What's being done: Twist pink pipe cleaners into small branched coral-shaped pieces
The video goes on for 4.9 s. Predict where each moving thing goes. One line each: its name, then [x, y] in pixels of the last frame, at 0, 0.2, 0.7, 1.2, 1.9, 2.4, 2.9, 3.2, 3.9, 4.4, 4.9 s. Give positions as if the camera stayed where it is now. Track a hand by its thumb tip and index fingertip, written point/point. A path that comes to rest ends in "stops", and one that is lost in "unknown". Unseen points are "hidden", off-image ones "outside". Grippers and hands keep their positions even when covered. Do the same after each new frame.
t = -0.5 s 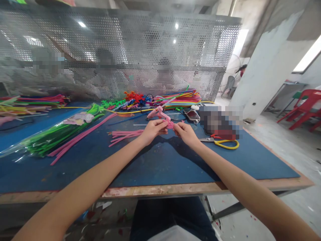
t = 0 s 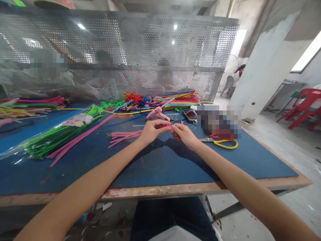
pink branched pipe cleaner piece: [171, 127] [171, 128] [169, 127] [173, 125] [172, 124] [170, 132] [169, 134] [168, 129] [165, 126] [163, 127] [167, 122]
left hand: [171, 129]/[171, 125] [170, 127]/[169, 124] [171, 128]/[169, 125] [174, 128]/[174, 126] [173, 128]/[172, 134] [172, 130]/[171, 136] [173, 130]/[172, 137] [170, 128]/[170, 133] [173, 130]/[172, 127] [171, 131]/[170, 129] [171, 127]/[168, 124]

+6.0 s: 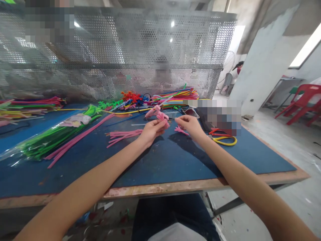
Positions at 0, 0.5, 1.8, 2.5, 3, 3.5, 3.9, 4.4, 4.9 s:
pink branched pipe cleaner piece: [162, 118] [159, 121] [160, 128] [162, 128] [162, 130] [165, 130] [161, 126] [160, 129] [163, 133]
pink branched pipe cleaner piece: [181, 131] [179, 131] [165, 132] [165, 132] [169, 120] [176, 123] stops
left hand: [167, 122]/[166, 124] [162, 123]/[162, 121] [153, 116]/[165, 119] [164, 124]/[164, 119] [163, 122]/[165, 120] [164, 123]/[163, 116] [161, 120]/[158, 112] [159, 119]/[155, 111] [162, 120]/[160, 112]
right hand: [176, 120]/[177, 123] [182, 133]/[186, 135] [168, 135]/[169, 137] [168, 137]/[169, 135] [176, 126]/[176, 128] [166, 134]/[166, 136] [168, 132]/[169, 131] [166, 135]/[166, 138] [164, 131]/[163, 131]

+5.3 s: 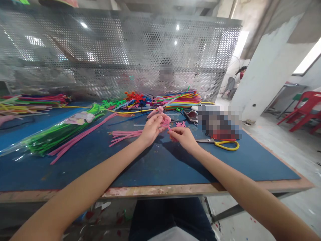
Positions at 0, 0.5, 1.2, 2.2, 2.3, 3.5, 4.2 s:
pink branched pipe cleaner piece: [165, 123] [167, 125] [172, 133] [171, 135] [171, 135] [170, 128] [171, 127]
left hand: [164, 117]/[167, 118] [167, 122]/[166, 127] [170, 125]/[171, 127] [171, 129]/[171, 131] stops
right hand: [168, 132]/[167, 135] [171, 131]/[170, 136] [170, 130]/[169, 133] [169, 132]/[169, 137] [169, 131]/[169, 137] [174, 129]/[170, 131] [173, 130]/[171, 134]

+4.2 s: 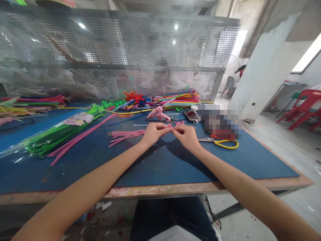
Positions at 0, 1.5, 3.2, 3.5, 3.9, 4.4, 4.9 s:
pink branched pipe cleaner piece: [170, 127] [169, 132] [169, 129] [167, 127] [165, 125] [163, 124] [167, 121]
left hand: [173, 129]/[171, 131] [171, 130]/[171, 130] [166, 125]/[165, 126] unknown

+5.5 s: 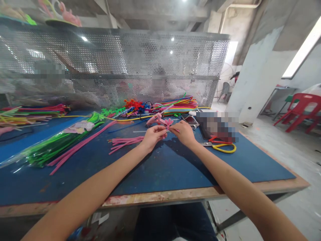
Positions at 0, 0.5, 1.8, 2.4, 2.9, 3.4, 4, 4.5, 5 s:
pink branched pipe cleaner piece: [167, 125] [165, 124] [170, 162] [170, 162] [170, 162] [170, 162] [170, 162] [166, 163] [169, 137]
left hand: [169, 131]/[165, 129] [166, 130]/[164, 128] [162, 128]/[164, 132] [170, 133]/[170, 138] [176, 155]/[176, 155] [176, 155]/[176, 155] [176, 149]/[175, 152] [170, 133]/[170, 139] [172, 137]/[170, 139]
right hand: [170, 129]/[168, 130] [171, 128]/[169, 130] [167, 133]/[168, 135] [174, 150]/[176, 149] [183, 114]/[186, 111] unknown

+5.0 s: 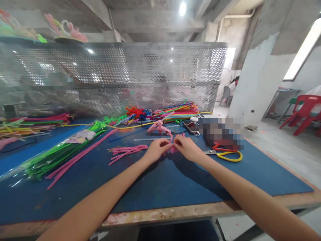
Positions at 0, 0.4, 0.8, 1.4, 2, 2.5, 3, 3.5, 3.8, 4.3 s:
left hand: [174, 145]/[172, 147] [171, 141]/[168, 146] [171, 141]/[169, 145] [171, 140]/[170, 143] [171, 140]/[169, 142] [171, 139]/[170, 142] [171, 141]/[169, 144] [173, 142]/[172, 141] [173, 142]/[171, 142] [175, 149]/[177, 147]
right hand: [175, 145]/[174, 148] [173, 145]/[171, 146] [172, 142]/[171, 144] [170, 143]/[172, 147] [172, 142]/[172, 143] [171, 140]/[171, 142] [172, 145]/[168, 142] [175, 144]/[172, 144] [174, 139]/[173, 144] [174, 146]/[179, 149]

